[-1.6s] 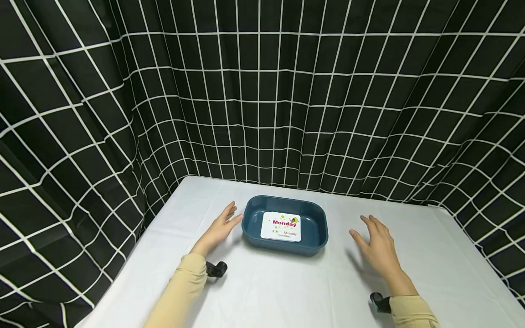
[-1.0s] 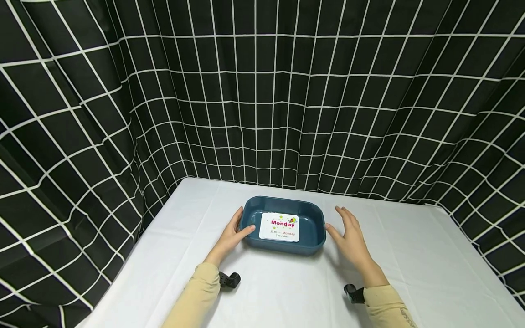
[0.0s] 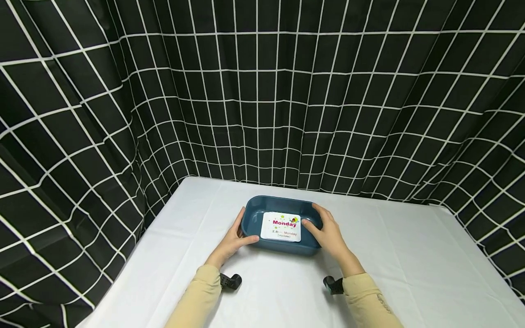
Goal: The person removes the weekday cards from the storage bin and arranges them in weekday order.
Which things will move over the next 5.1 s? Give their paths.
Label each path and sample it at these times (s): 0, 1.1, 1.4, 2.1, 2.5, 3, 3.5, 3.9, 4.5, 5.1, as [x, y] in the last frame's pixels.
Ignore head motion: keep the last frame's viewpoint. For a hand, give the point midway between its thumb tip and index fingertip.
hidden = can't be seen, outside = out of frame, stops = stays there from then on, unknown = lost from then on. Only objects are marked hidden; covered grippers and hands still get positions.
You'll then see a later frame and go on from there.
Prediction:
white Monday card: [281, 227] [281, 227] [281, 227] [281, 227] [281, 228] [281, 227] [285, 221] [288, 220] [304, 215] [338, 215]
right hand: [312, 212] [298, 217] [298, 217] [297, 224] [297, 226] [297, 226] [299, 218] [303, 214] [323, 206] [361, 209]

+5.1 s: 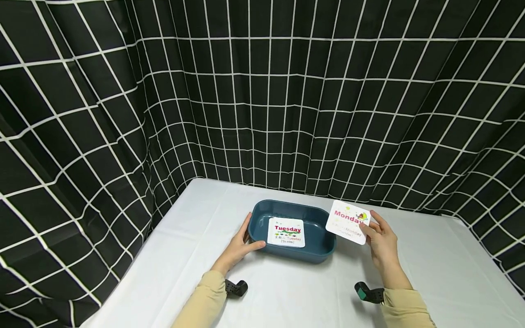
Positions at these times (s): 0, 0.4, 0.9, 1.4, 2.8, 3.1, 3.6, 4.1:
white Monday card: [348, 222] [359, 226] [353, 237] [353, 238] stops
right hand: [371, 217] [383, 220] [374, 230] [372, 233] [370, 236] [374, 235] [373, 232] [354, 220]

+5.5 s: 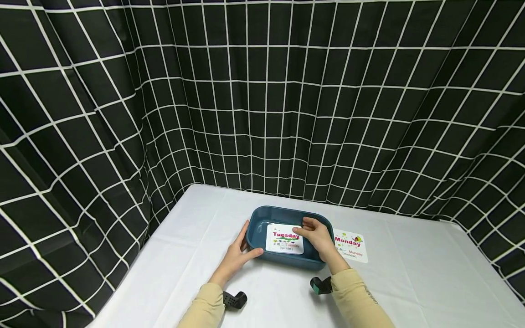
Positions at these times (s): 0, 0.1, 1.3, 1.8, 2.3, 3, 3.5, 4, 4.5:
white Tuesday card: [285, 239] [285, 239] [285, 239] [285, 240] [286, 240] [288, 240] [293, 236] [301, 232] [340, 223]
right hand: [304, 223] [303, 224] [302, 233] [302, 238] [302, 240] [303, 239] [310, 231] [318, 221] [362, 216]

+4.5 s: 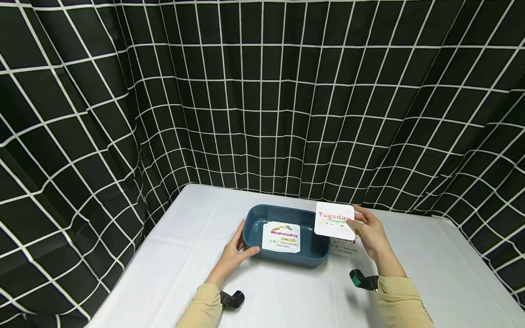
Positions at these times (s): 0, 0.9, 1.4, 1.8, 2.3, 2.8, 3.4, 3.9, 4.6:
white Tuesday card: [335, 220] [381, 245] [381, 247] stops
right hand: [356, 213] [402, 237] [402, 241] [401, 244] [401, 246] unknown

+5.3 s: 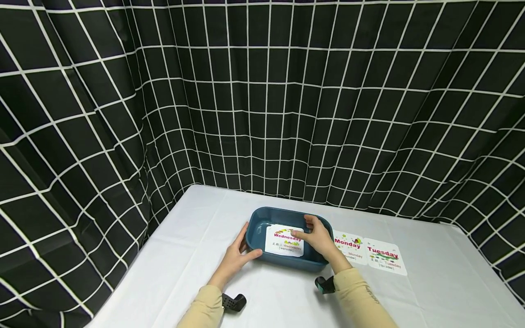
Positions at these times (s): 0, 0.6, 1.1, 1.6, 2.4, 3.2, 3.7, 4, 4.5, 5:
right hand: [304, 223] [301, 227] [301, 232] [302, 236] [301, 241] [299, 243] [300, 246] [301, 244] [302, 244] [306, 236]

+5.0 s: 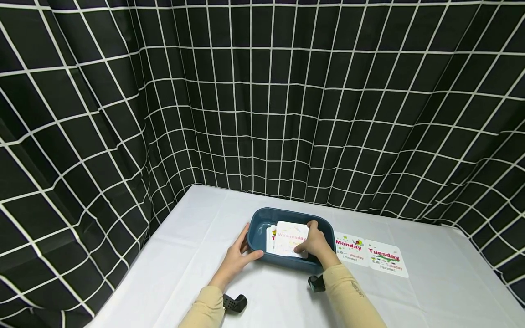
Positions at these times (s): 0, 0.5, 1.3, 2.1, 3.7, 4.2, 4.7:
white Wednesday card: [292, 237] [297, 235] [337, 234] [402, 254] [424, 266] stops
right hand: [307, 237] [312, 227] [356, 229] [425, 252] [449, 270] unknown

